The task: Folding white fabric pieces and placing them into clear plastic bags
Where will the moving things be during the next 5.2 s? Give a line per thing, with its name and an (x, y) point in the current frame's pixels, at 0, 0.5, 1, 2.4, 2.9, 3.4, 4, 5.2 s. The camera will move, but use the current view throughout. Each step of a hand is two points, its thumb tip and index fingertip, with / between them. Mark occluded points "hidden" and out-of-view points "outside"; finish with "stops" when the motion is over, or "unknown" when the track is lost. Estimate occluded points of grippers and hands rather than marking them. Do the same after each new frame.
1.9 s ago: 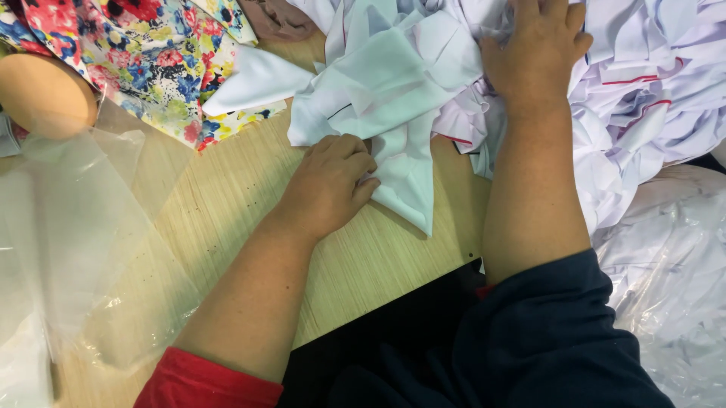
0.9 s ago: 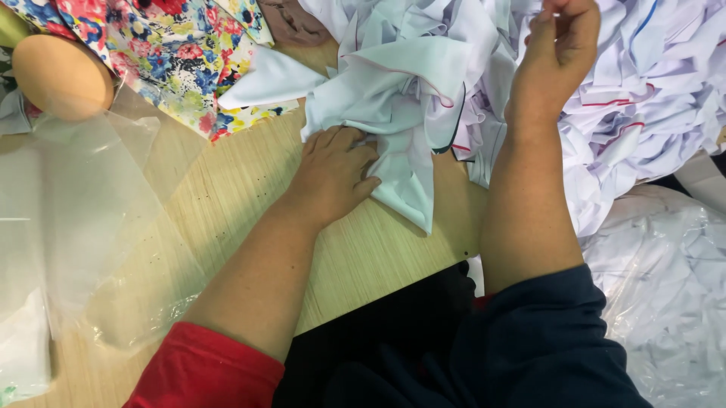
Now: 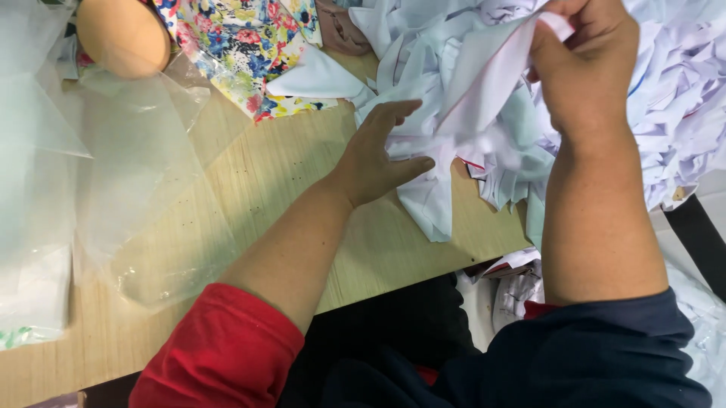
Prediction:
white fabric piece with red edging: (488, 74) (392, 102) (370, 96) (359, 90) (408, 96) hidden hidden hidden
pointed white fabric scrap: (429, 198) (429, 198) (450, 164) (449, 157) (449, 157) (449, 157) (442, 152) (394, 193)
left hand: (426, 164)/(417, 109) (346, 109)/(365, 80) (323, 86)/(342, 91) (322, 82)/(323, 85) (354, 91)/(356, 76) (321, 86)/(322, 70) (340, 95)/(345, 88) (365, 127)/(368, 115)
right hand: (535, 29)/(537, 22) (463, 97)/(457, 79) (444, 132)/(443, 109) (427, 96)/(429, 88) (486, 63)/(492, 61) (511, 48)/(516, 47) (460, 114)/(453, 115) (445, 134)/(433, 131)

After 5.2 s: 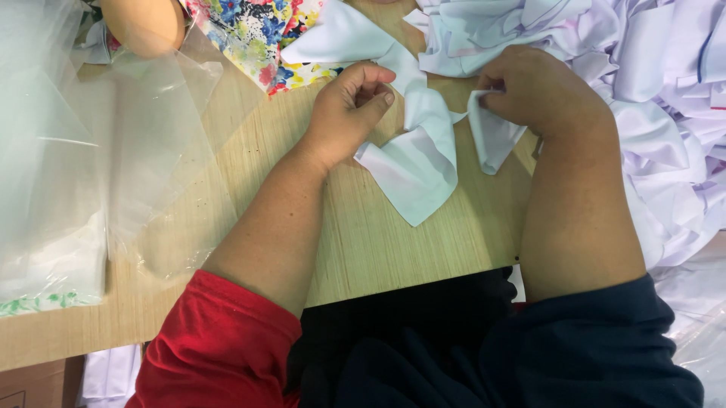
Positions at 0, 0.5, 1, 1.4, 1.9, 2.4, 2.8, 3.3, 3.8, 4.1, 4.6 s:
pointed white fabric scrap: (414, 172) (414, 172) (414, 172) (410, 189) (468, 111) hidden hidden hidden hidden hidden hidden
plain white curved fabric panel: (495, 134) (422, 92) (348, 77) (353, 87) (369, 73) (452, 142) (440, 151) (432, 143) (512, 323) (512, 280) outside
left hand: (389, 97)/(393, 82) (421, 109)/(412, 90) (275, 33)/(283, 35) (290, 62)/(270, 28) (275, 45)/(276, 33) (377, 116)/(392, 104) (417, 149)/(416, 116) (410, 108)/(397, 121) (354, 337)/(319, 352) (279, 247)/(238, 265) outside
right hand: (495, 98)/(482, 96) (439, 73)/(440, 57) (433, 84)/(434, 81) (414, 166)/(435, 134) (543, 52)/(536, 37) outside/(620, 25) (585, 8)/(593, 38) (451, 153)/(451, 121) (636, 244)/(651, 245) outside outside

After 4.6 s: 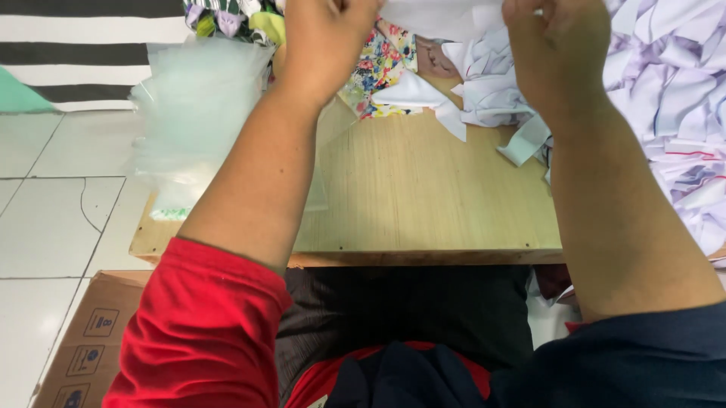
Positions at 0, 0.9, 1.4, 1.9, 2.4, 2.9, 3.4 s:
plain white curved fabric panel: (437, 17) (386, 176) (380, 180) (374, 193) (380, 184) (382, 172) (382, 172)
small white fabric strip: (524, 142) (524, 142) (524, 142) (524, 142) (524, 142) (541, 129) (481, 190)
left hand: (376, 8)/(354, 24) (349, 178)/(342, 162) (363, 257)/(366, 243) (336, 246)/(334, 246) (379, 238)/(373, 217) stops
right hand: (517, 15)/(519, 18) (427, 229)/(427, 225) (431, 227)/(427, 217) (410, 247)/(415, 247) (403, 239)/(402, 216) (498, 158)/(504, 145) (462, 251)/(466, 247)

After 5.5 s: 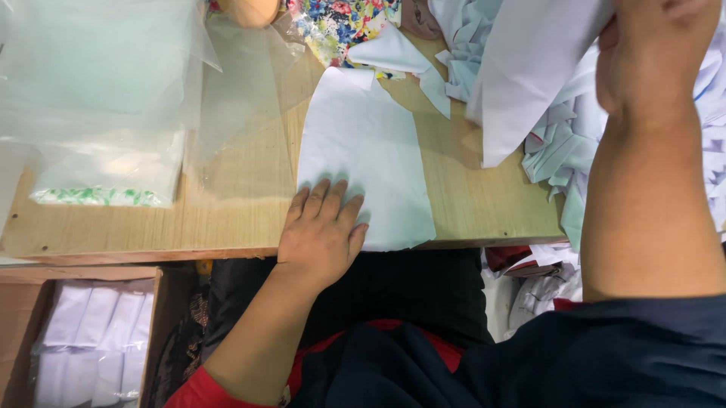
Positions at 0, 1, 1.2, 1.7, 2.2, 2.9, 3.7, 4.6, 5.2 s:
white fabric panel with red seam: hidden (388, 182) (397, 184) (449, 150) (419, 170) (417, 169) (440, 173) (360, 206) (397, 147)
white fabric strip with dark piping: hidden (426, 215) (434, 208) (447, 210) (451, 216) (499, 185) hidden hidden hidden
left hand: (364, 226)/(358, 197) (369, 226)/(352, 187) (360, 217)/(356, 175) (385, 181)/(410, 164) (334, 202)/(359, 205) (340, 218)/(365, 221) (380, 251)/(395, 272) (310, 201)/(287, 160) (371, 67)/(406, 52)

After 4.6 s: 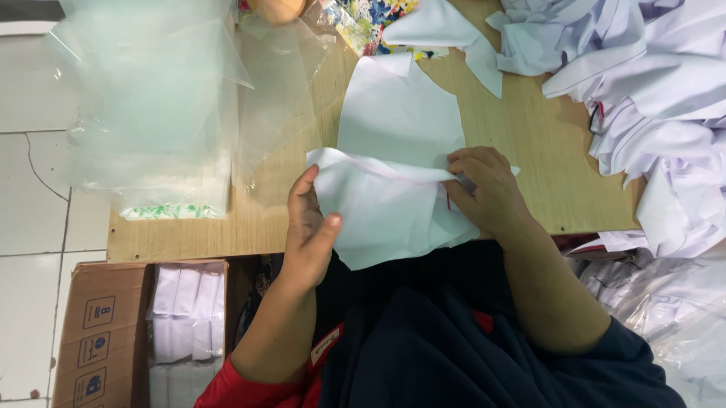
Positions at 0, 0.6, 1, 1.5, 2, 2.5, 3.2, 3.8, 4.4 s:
white fabric panel with red seam: (391, 206) (428, 145) (429, 149) (430, 142) (435, 153) (436, 169) (438, 126) (444, 124) (455, 129)
left hand: (338, 212)/(315, 167) (394, 63)/(432, 43) (372, 70)/(387, 78) (392, 72)/(371, 72) (373, 86)/(376, 93) (376, 65)/(375, 60) (369, 39)/(376, 25) (406, 39)/(415, 26) (431, 221)/(439, 200)
right hand: (448, 181)/(452, 174) (491, 193)/(480, 191) (492, 217)/(461, 216) (468, 220)/(462, 221) (484, 230)/(496, 233) (470, 119)/(463, 110) (473, 24)/(475, 25) (488, 183)/(490, 164) (476, 227)/(488, 226)

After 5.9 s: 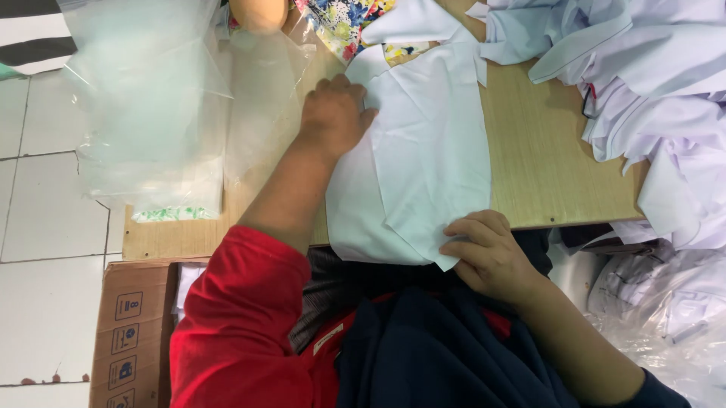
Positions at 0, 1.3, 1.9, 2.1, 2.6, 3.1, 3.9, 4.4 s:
plain white curved fabric panel: (363, 181) (351, 163) (352, 189) (349, 192) (370, 206) (407, 203) (411, 210) (410, 178)
white fabric panel with red seam: (429, 153) (415, 148) (417, 161) (417, 168) (419, 172) (437, 173) (444, 183) (438, 155)
left hand: (370, 110)/(360, 100) (361, 266)/(361, 246) (349, 254)/(343, 251) (359, 253)/(351, 250) (388, 242)/(384, 232) (406, 259)/(406, 243) (391, 266)/(389, 246) (367, 178)/(375, 172)
right hand: (446, 251)/(446, 252) (434, 265)/(437, 249) (427, 277)/(430, 268) (412, 265)/(416, 236) (414, 260)/(416, 236) (418, 255)/(419, 235) (416, 246)/(422, 230) (415, 246)/(419, 238)

